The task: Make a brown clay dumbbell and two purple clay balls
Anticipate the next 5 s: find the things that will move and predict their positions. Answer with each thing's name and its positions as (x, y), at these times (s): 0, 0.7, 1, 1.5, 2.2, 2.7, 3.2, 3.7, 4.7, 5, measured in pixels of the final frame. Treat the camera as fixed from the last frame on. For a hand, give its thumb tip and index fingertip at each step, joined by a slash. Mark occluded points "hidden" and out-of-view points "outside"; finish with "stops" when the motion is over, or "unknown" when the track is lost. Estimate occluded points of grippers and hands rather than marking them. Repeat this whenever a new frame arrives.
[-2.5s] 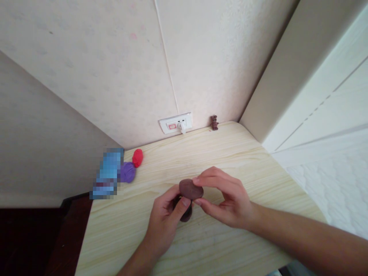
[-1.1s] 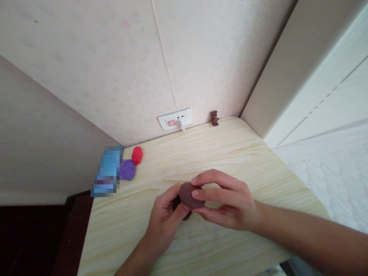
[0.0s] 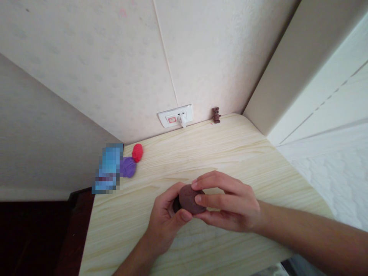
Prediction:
left hand: (190, 214)/(197, 198) (192, 216)/(199, 198) (191, 215)/(197, 199) (188, 214)/(196, 196) (185, 213)/(194, 197) (190, 217)/(193, 201) (190, 218)/(194, 200) (189, 216)/(192, 202) (199, 212)/(195, 198) (193, 210)/(189, 193)

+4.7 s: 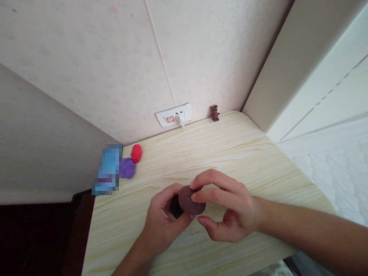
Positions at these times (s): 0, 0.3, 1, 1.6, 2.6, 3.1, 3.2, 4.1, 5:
brown and black clay dumbbell: (186, 202) (185, 200) (184, 199) (184, 198) (179, 202) (180, 197) (184, 194) (181, 173) (177, 172)
left hand: (198, 212)/(195, 198) (192, 210)/(188, 192) (190, 206)/(190, 189) (190, 206)/(190, 189) (179, 203)/(184, 185) (178, 205)/(183, 184) (174, 201)/(180, 178) (174, 187)/(165, 172) (168, 185)/(159, 170)
right hand: (202, 220)/(193, 204) (201, 218)/(191, 203) (200, 214)/(190, 202) (197, 216)/(189, 194) (194, 230)/(183, 198) (194, 219)/(185, 197) (194, 214)/(188, 188) (198, 172)/(195, 158) (196, 178)/(195, 158)

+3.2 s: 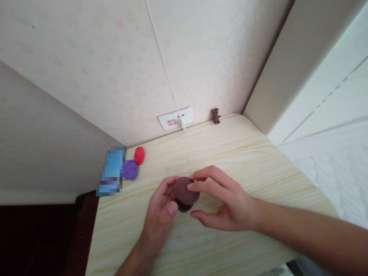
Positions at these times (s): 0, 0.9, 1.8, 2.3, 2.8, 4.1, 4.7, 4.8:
brown and black clay dumbbell: (185, 195) (183, 174) (179, 174) (182, 169) (180, 178) (180, 184) (185, 182) (185, 182)
left hand: (176, 202)/(182, 179) (175, 189)/(167, 174) (170, 187)/(161, 171) (170, 188)/(155, 167) (188, 193)/(185, 182) (180, 185)/(184, 176) (183, 186)/(187, 175) (185, 188)/(187, 175)
right hand: (195, 215)/(189, 189) (199, 174)/(197, 160) (198, 180)/(196, 160) (200, 176)/(198, 158) (196, 180)/(189, 167) (192, 203)/(185, 171) (192, 198)/(192, 179) (193, 196)/(191, 177)

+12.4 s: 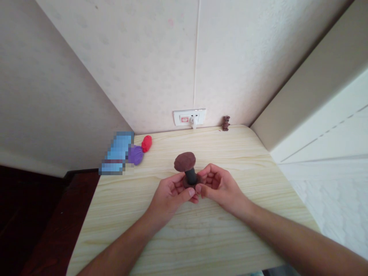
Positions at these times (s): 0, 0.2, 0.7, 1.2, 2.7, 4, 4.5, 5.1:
left hand: (198, 191)/(200, 179) (197, 191)/(200, 177) (195, 191)/(195, 174) (196, 188)/(195, 170) (198, 190)/(196, 173) (197, 190)/(200, 173) stops
right hand: (194, 194)/(202, 180) (195, 194)/(201, 180) (195, 194)/(202, 181) (195, 192)/(194, 174) (195, 190)/(197, 177) (195, 194)/(201, 180) stops

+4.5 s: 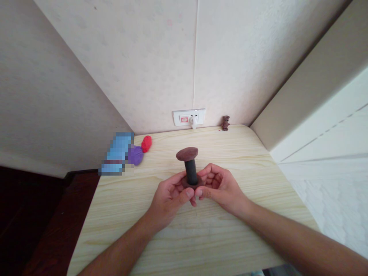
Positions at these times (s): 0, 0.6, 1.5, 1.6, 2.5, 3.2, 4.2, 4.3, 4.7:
left hand: (196, 191)/(200, 172) (199, 191)/(202, 175) (197, 193)/(202, 174) (197, 193)/(202, 175) (197, 189)/(194, 177) (194, 187)/(194, 176) (198, 192)/(199, 176) stops

